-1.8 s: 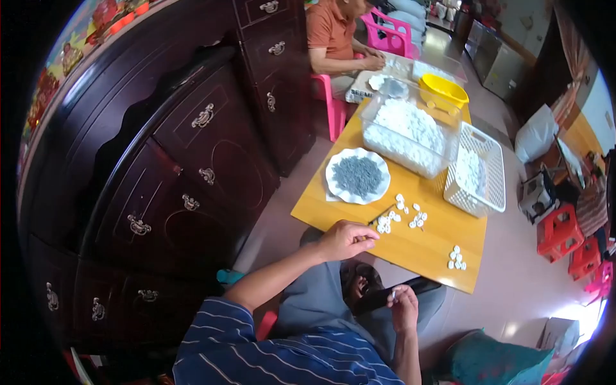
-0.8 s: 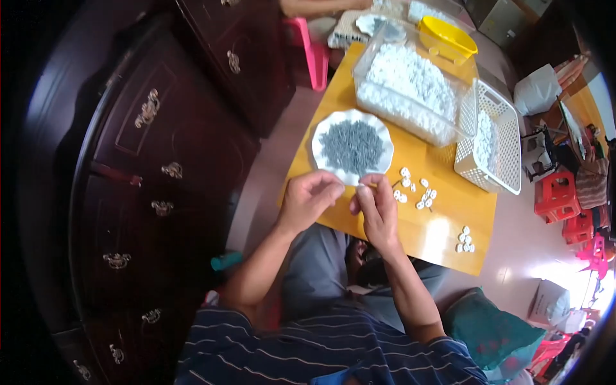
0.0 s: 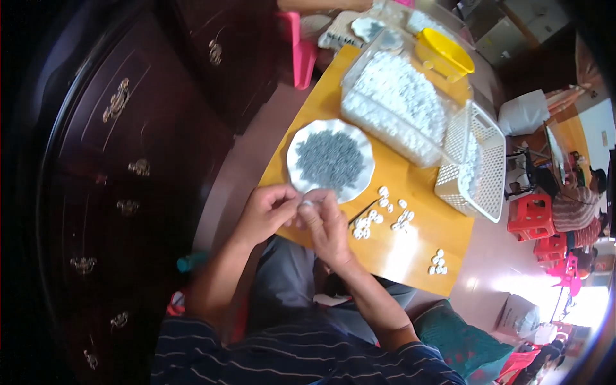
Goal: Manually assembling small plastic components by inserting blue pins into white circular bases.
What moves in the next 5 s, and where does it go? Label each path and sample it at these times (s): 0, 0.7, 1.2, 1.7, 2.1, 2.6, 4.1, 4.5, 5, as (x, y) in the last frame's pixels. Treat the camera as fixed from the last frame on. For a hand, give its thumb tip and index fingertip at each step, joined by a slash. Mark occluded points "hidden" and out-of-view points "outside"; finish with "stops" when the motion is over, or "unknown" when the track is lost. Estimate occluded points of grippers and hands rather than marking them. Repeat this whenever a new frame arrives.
small white oval plastic base: (306, 203) (305, 149) (302, 124) (306, 110) (314, 111) (314, 113) (289, 122) (254, 183) (251, 200)
left hand: (299, 203)/(302, 209) (298, 146)/(299, 153) (291, 122)/(288, 124) (298, 107)/(298, 112) (307, 111)/(305, 116) (307, 114)/(302, 117) (278, 121)/(279, 125) (246, 180)/(245, 181) (247, 155)/(245, 160)
right hand: (303, 206)/(307, 201) (315, 201)/(317, 189) (248, 228)/(246, 222) (253, 225)/(251, 220) (253, 224)/(251, 219) (252, 223)/(250, 218) (252, 217)/(251, 211) (257, 197)/(259, 180) (254, 204)/(251, 198)

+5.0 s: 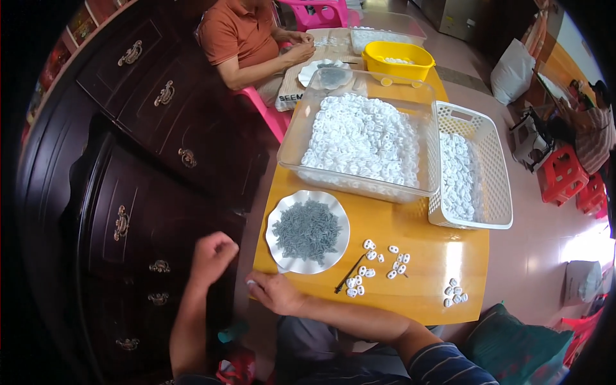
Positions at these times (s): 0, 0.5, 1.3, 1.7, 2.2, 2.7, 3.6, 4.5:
left hand: (234, 247)/(233, 251) (265, 116)/(271, 115) (337, 83)/(341, 84) (345, 97)/(353, 84) (353, 99)/(358, 87) (354, 97)/(354, 87) (333, 90)/(337, 82) (220, 293)/(220, 283)
right hand: (252, 285)/(250, 280) (250, 294)/(251, 289) (261, 318)/(264, 313) (260, 325)/(261, 321) (258, 319)/(254, 316) (264, 318)/(260, 315) (246, 308)/(251, 312) (251, 289)/(250, 285)

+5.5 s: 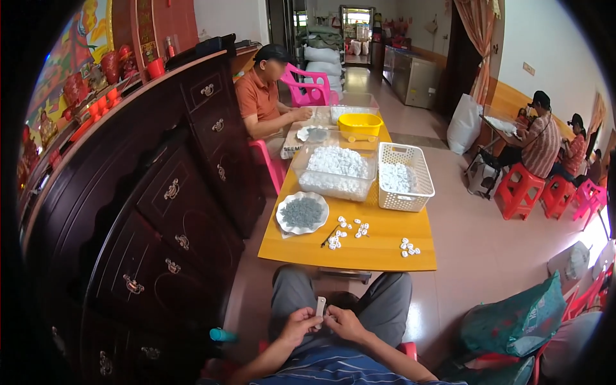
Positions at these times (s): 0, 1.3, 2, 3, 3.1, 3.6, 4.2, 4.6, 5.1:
small white oval plastic base: hidden hidden (359, 295) (357, 300) (355, 302) (351, 303) stops
small knife with a pale handle: (320, 311) (340, 300) (341, 300) (341, 303) (341, 303) (336, 305) (335, 302) (333, 303) (331, 306)
left hand: (319, 317)/(319, 316) (339, 302)/(339, 305) (339, 303)/(340, 300) (338, 306)/(341, 300) (337, 307)/(341, 301) (334, 306)/(333, 307) (333, 304)/(334, 307) (332, 305)/(332, 308) (331, 306)/(329, 311)
right hand: (325, 318)/(329, 318) (361, 295)/(351, 291) (364, 292)/(356, 291) (359, 303)/(353, 295) (356, 305)/(349, 299) (356, 302)/(347, 300) (356, 300)/(349, 296) (354, 302)/(347, 295) (350, 305)/(346, 299)

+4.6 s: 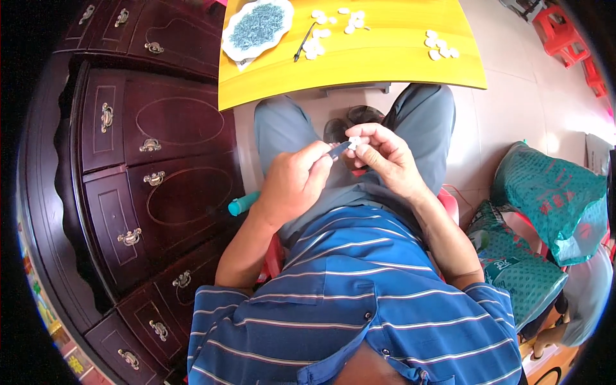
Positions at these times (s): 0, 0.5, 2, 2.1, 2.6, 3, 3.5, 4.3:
small white oval plastic base: (355, 142) (352, 148) (356, 145) (357, 142) (360, 143) (364, 136) (365, 138) (369, 130)
small knife with a pale handle: (329, 154) (327, 158) (323, 175) (325, 172) (336, 156) (345, 143) (347, 147) (355, 138)
left hand: (327, 158)/(329, 161) (326, 160)/(326, 167) (335, 158)/(341, 170) (339, 157)/(342, 166) (349, 153)/(345, 153) (345, 145)/(342, 146) (347, 152)/(342, 154) (349, 143)/(346, 143)
right hand: (361, 147)/(350, 135) (357, 152)/(349, 142) (356, 150)/(349, 144) (359, 145)/(350, 139) (368, 135)/(359, 134) (370, 132)/(359, 130) (365, 140)/(356, 139) (372, 129)/(364, 128)

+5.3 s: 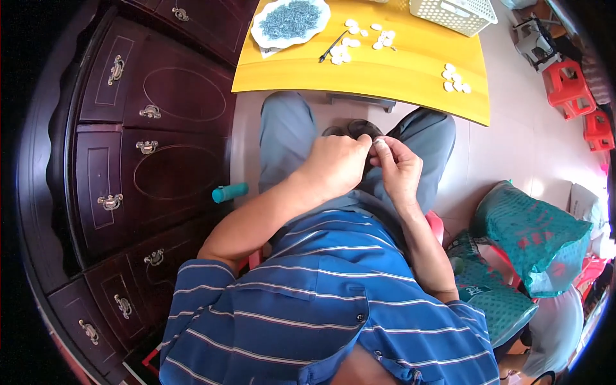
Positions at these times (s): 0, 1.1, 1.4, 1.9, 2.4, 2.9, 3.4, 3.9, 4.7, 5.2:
small white oval plastic base: (378, 141) (369, 142) (376, 138) (380, 135) (374, 138) (373, 141) (370, 141) (371, 144) (392, 128) (398, 134)
small knife with a pale handle: hidden (356, 135) (361, 132) (359, 142) (351, 143) (355, 146) (351, 144) (355, 148) (338, 109) (337, 183)
left hand: (363, 156)/(358, 152) (364, 142)/(356, 140) (360, 138)/(352, 137) (358, 145)/(354, 148) (352, 146)/(346, 149) (351, 150)/(346, 152) (347, 149)/(341, 151) (352, 152)/(345, 152) (341, 118)/(340, 118) (331, 155)/(342, 159)
right hand: (380, 143)/(376, 141) (373, 144)/(366, 138) (382, 139)/(375, 136) (384, 135)/(374, 134) (378, 139)/(370, 138) (378, 141)/(368, 140) (375, 142)/(365, 141) (372, 145)/(363, 146) (397, 130)/(388, 129) (400, 137)/(392, 136)

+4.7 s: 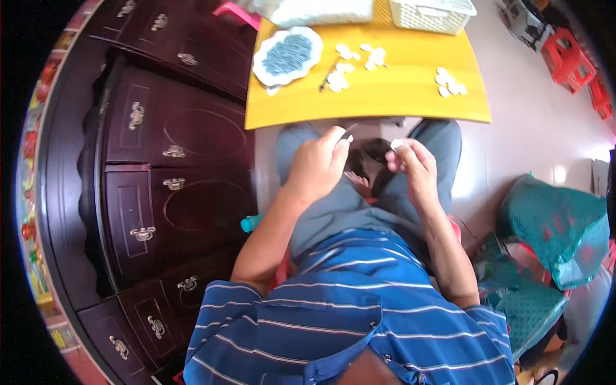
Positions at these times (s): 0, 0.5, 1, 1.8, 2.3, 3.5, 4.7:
small white oval plastic base: (397, 144) (403, 149) (401, 142) (397, 149) (394, 156) (379, 159) (377, 155)
small knife with a pale handle: (343, 135) (353, 203) (360, 229) (233, 89) (255, 43) hidden hidden
left hand: (346, 142)/(346, 142) (344, 177)/(356, 180) (359, 228)/(362, 225) (243, 90)/(241, 100) (258, 49)/(259, 52) (373, 159)/(375, 144) (376, 157)/(369, 138)
right hand: (402, 145)/(394, 146) (406, 151)/(398, 152) (407, 144)/(401, 145) (401, 150)/(393, 151) (400, 155)/(392, 158) (385, 160)/(377, 163) (385, 155)/(379, 165)

